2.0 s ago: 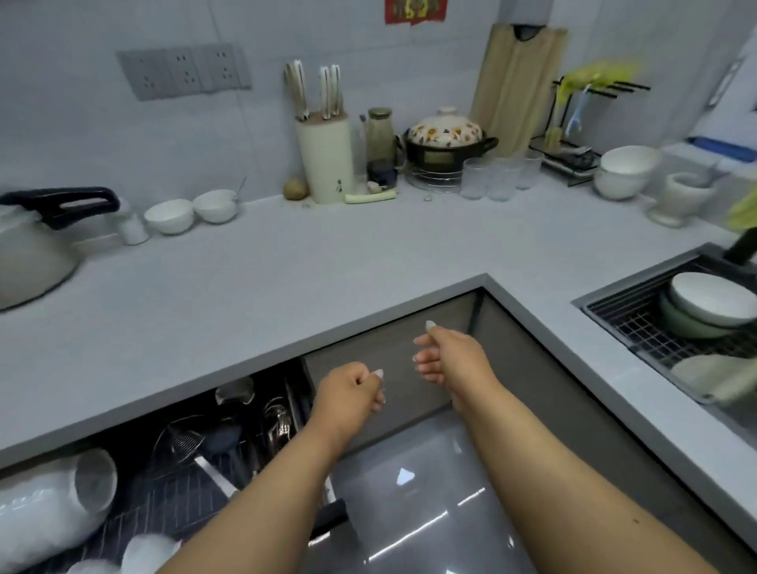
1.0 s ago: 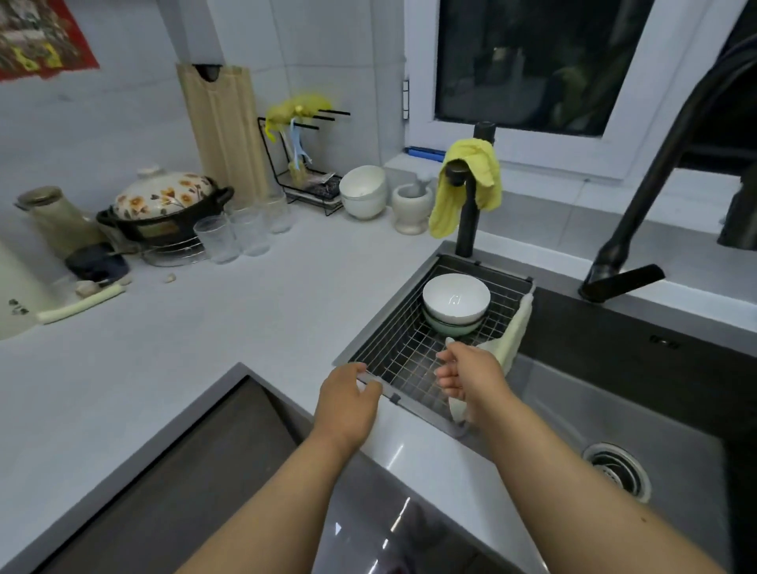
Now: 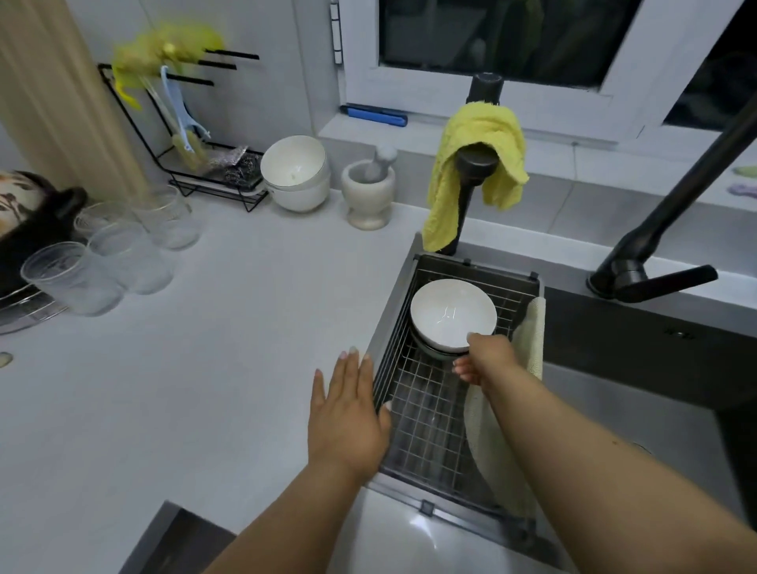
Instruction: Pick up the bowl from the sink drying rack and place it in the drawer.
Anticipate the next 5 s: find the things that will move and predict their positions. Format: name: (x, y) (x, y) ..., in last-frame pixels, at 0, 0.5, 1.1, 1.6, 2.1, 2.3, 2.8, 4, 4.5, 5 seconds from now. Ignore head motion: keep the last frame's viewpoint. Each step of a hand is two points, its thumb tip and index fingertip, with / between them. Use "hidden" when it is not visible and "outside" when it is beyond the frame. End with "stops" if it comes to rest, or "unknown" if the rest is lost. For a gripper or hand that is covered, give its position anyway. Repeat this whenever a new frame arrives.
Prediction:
white ceramic bowl: (453, 315) (467, 297) (431, 383) outside outside hidden hidden hidden hidden hidden
left hand: (385, 394)/(365, 348) (389, 393)/(365, 349) (389, 376)/(404, 376) outside/(333, 547) outside unknown
right hand: (470, 339)/(467, 352) (500, 332)/(498, 312) (487, 396)/(470, 360) (425, 534)/(403, 548) outside unknown

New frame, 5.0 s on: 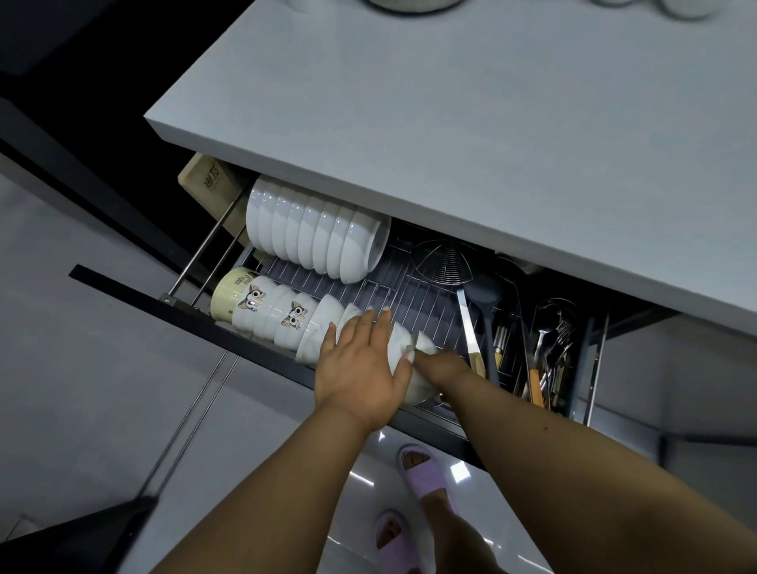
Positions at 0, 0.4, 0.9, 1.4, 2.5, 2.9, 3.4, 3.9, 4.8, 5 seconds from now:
left hand: (406, 351)/(385, 306) (404, 341)/(379, 305) (502, 354)/(488, 329) outside outside outside outside outside outside outside
right hand: (403, 345)/(431, 354) (444, 321)/(452, 343) (601, 324)/(582, 343) outside unknown

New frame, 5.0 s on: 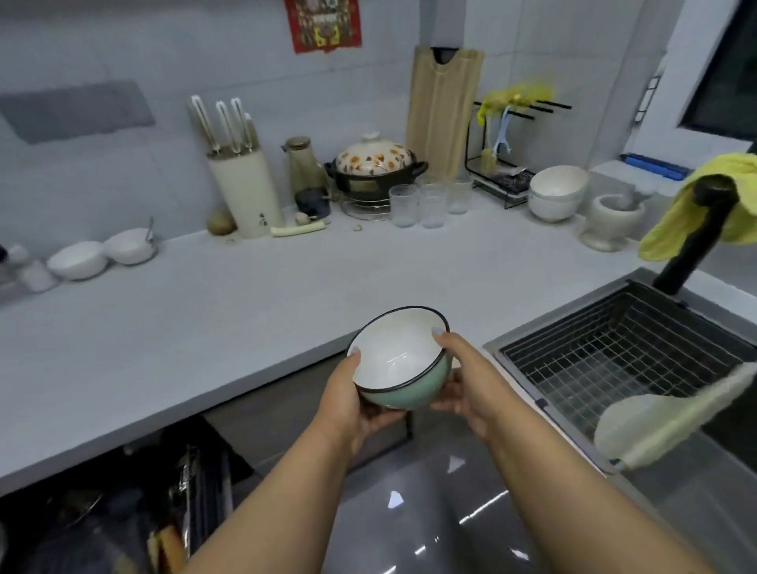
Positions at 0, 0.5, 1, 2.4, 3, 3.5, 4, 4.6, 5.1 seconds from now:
green bowl with white interior and dark rim: (400, 357) (202, 433) (76, 543) outside outside outside outside outside hidden
pull-out dish drawer with wire rack: (118, 509) (118, 509) (118, 509) (118, 509) (118, 509) outside outside outside outside
left hand: (365, 351)/(387, 354) (140, 436)/(186, 446) outside outside outside outside outside outside outside
right hand: (434, 332)/(423, 345) (229, 398)/(233, 409) (80, 508)/(117, 509) outside outside/(85, 567) outside outside/(39, 500) outside/(25, 450) (38, 492)/(27, 450)

